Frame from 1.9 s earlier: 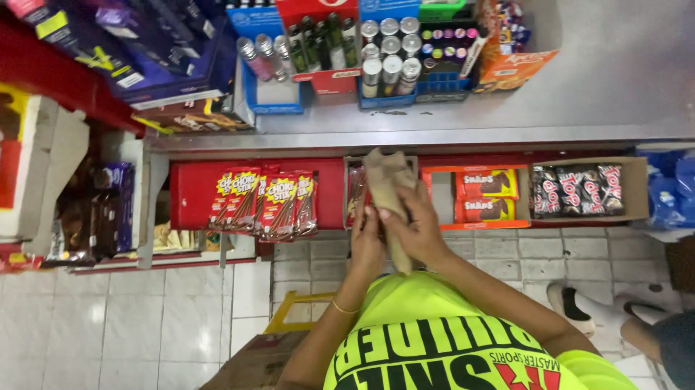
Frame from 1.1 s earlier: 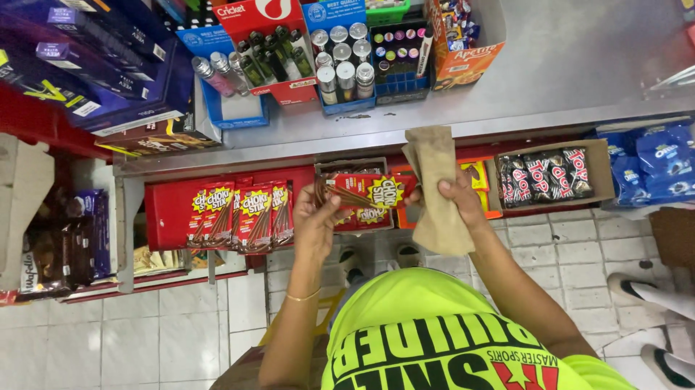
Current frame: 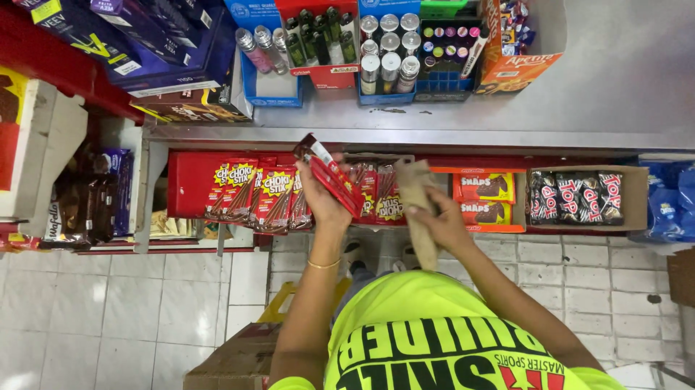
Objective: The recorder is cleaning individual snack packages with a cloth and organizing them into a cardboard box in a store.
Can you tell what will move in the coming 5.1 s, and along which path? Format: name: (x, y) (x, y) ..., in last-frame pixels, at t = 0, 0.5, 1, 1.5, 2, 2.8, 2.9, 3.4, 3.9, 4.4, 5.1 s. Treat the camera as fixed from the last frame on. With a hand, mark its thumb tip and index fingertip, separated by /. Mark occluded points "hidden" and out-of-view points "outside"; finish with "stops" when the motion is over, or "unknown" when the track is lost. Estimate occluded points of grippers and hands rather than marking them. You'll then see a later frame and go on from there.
beige cleaning cloth: (417, 211) (480, 204) (479, 203) (466, 204) (454, 206) (427, 207) (424, 207) (374, 188) (431, 198) (453, 198) (466, 175)
red Choki Stix packet: (329, 175) (388, 208) (389, 196) (399, 196) stops
red Choki Stix packet: (275, 198) (275, 198) (275, 198) (275, 198) (275, 198) (287, 198) (299, 198) (332, 177) (352, 187) (395, 240) (379, 230)
left hand: (296, 165)/(328, 155) (380, 201)/(368, 181) (385, 195)/(373, 177) (397, 212)/(392, 190) (371, 205)/(368, 193) (285, 200)/(272, 190) (296, 196)/(280, 182) (313, 183)/(317, 171) (351, 197)/(344, 185) (331, 244)/(377, 203) (387, 257)/(373, 203)
right hand: (412, 210)/(417, 188) (478, 193)/(486, 180) (477, 193)/(484, 183) (464, 194)/(471, 181) (450, 197)/(457, 182) (424, 197)/(429, 180) (420, 197)/(425, 177) (365, 206)/(366, 183) (442, 176)/(404, 174) (471, 188)/(431, 158) (468, 172)/(466, 143)

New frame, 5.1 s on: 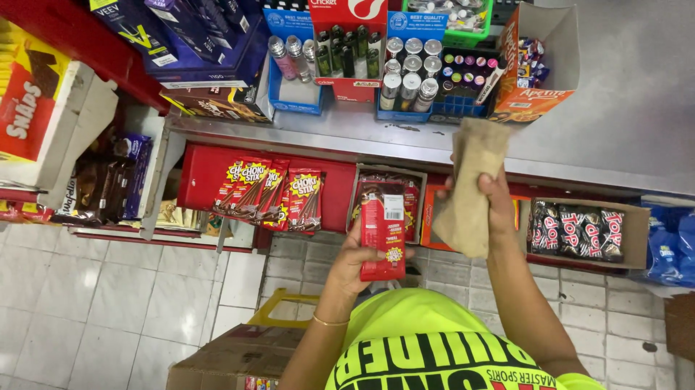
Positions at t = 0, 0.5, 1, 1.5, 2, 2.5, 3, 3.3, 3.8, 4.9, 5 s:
beige cleaning cloth: (472, 190) (397, 191) (422, 181) (437, 191) (416, 188) (485, 208) (496, 216) (490, 216) (489, 225) (429, 227) (424, 224)
red Choki Stix packet: (382, 231) (379, 233) (359, 227) (380, 232) (365, 232) (390, 204) (380, 200) (379, 196) (369, 196) stops
left hand: (387, 257)/(379, 205) (380, 264)/(377, 206) (322, 205)/(367, 197) (366, 218)/(364, 206) (355, 220)/(345, 202) (385, 198)/(377, 179) (373, 204)/(375, 179) (390, 214)/(386, 190) (390, 215)/(384, 194) (308, 215)/(307, 226) (308, 218)/(307, 228)
right hand: (475, 186)/(475, 159) (394, 210)/(389, 183) (411, 185)/(416, 161) (433, 182)/(439, 158) (406, 199)/(411, 175) (480, 199)/(491, 179) (490, 207)/(501, 188) (483, 208)/(494, 187) (481, 221)/(489, 197) (422, 224)/(427, 200) (419, 221)/(422, 198)

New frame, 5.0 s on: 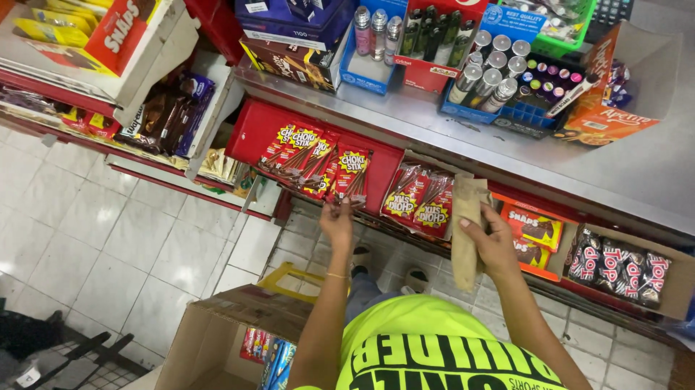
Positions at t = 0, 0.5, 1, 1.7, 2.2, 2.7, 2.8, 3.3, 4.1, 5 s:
beige cleaning cloth: (467, 230) (378, 204) (444, 199) (433, 216) (422, 219) (540, 244) (544, 246) (541, 245) (516, 235) (429, 212)
red Choki Stix packet: (351, 174) (397, 177) (376, 201) (386, 184) (384, 188) (454, 207) stops
red Choki Stix packet: (298, 152) (298, 152) (298, 152) (298, 152) (298, 152) (298, 152) (298, 152) (298, 152) (289, 158) (361, 172)
left hand: (345, 200)/(342, 210) (365, 210)/(356, 217) (336, 201)/(330, 198) (356, 165)/(389, 157) (344, 170)/(378, 161) (439, 198)/(431, 177) (436, 203)/(435, 182) (438, 215)/(437, 192) (293, 190)/(291, 199) (356, 185)/(349, 191)
right hand: (462, 225)/(470, 204) (377, 219)/(373, 198) (441, 184)/(432, 163) (426, 217)/(427, 195) (417, 234)/(416, 211) (540, 232)/(550, 212) (544, 236)/(555, 216) (541, 235)/(551, 217) (545, 218)/(510, 201) (423, 203)/(423, 182)

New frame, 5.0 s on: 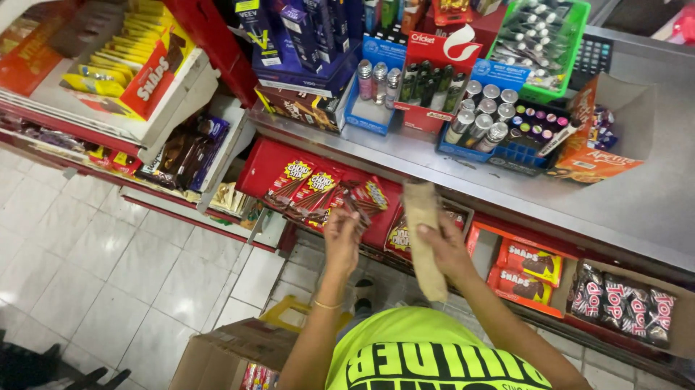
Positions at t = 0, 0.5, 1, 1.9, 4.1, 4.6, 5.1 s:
beige cleaning cloth: (425, 241) (447, 225) (400, 260) (478, 288) (485, 288) (481, 284) (473, 280)
red Choki Stix packet: (362, 202) (390, 223) (385, 211) (392, 231) (443, 240) stops
left hand: (356, 213)/(349, 218) (359, 227)/(350, 229) (350, 191)/(376, 186) (361, 208)/(386, 204) (580, 109)/(598, 98) (529, 211)/(541, 200) unknown
right hand: (419, 232)/(419, 212) (441, 214)/(442, 192) (414, 280)/(401, 264) (469, 284)/(468, 263) (485, 277)/(486, 254) (476, 274)/(479, 253) (469, 268)/(471, 248)

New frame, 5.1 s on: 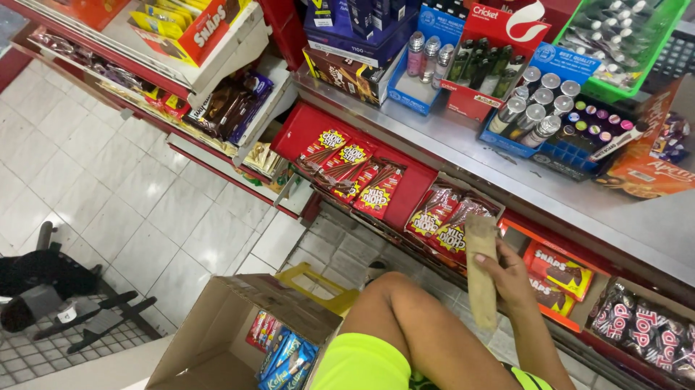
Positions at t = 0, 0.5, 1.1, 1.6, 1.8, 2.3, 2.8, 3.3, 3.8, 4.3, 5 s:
beige cleaning cloth: (481, 271) (529, 239) (433, 231) (431, 201) (455, 207) (476, 225) (493, 243) (535, 250) (478, 249) (463, 243) (461, 237)
red Choki Stix packet: (379, 190) (379, 190) (380, 202) (380, 206) (386, 203) (405, 207) (405, 228) (434, 223) (424, 213) stops
right hand: (479, 258)/(485, 239) (556, 227)/(522, 207) (427, 228)/(438, 204) (422, 198)/(427, 176) (452, 196)/(453, 176) (461, 218)/(470, 193) (484, 240)/(485, 217) (534, 238)/(545, 215) (475, 235)/(474, 217) (459, 228)/(456, 218) (457, 223)/(456, 215)

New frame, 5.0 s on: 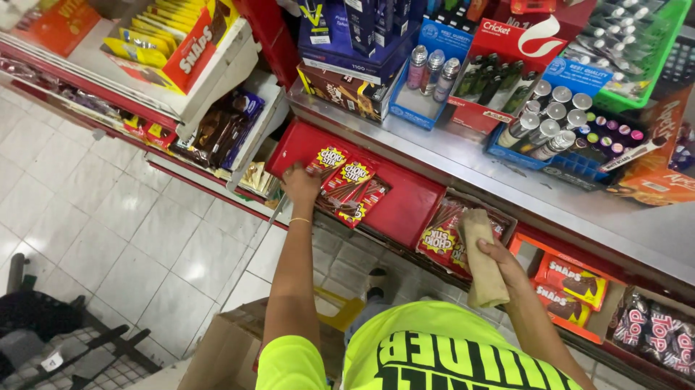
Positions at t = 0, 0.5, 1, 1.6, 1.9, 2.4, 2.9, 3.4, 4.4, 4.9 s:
beige cleaning cloth: (483, 258) (495, 266) (438, 244) (469, 238) (464, 266) (544, 281) (516, 276) (483, 262) (568, 295) (567, 302)
red Choki Stix packet: (324, 166) (321, 160) (426, 212) (442, 245) (430, 210) (475, 240) (485, 266) (452, 262) (482, 242) (489, 245)
left hand: (318, 171)/(301, 164) (330, 169)/(320, 163) (420, 260)/(421, 219) (426, 230)/(436, 220) (409, 209)/(420, 194) (468, 238)/(461, 222) (454, 275)/(445, 212) (440, 286)/(436, 234) (485, 256)/(481, 224) (466, 254)/(474, 226)
right hand: (480, 244)/(476, 234) (498, 253)/(497, 240) (432, 262)/(433, 235) (460, 248)/(465, 217) (466, 296)/(460, 270) (563, 274)/(521, 251) (521, 267)/(516, 245) (472, 279)/(474, 256) (564, 282)/(584, 265) (559, 291)/(578, 274)

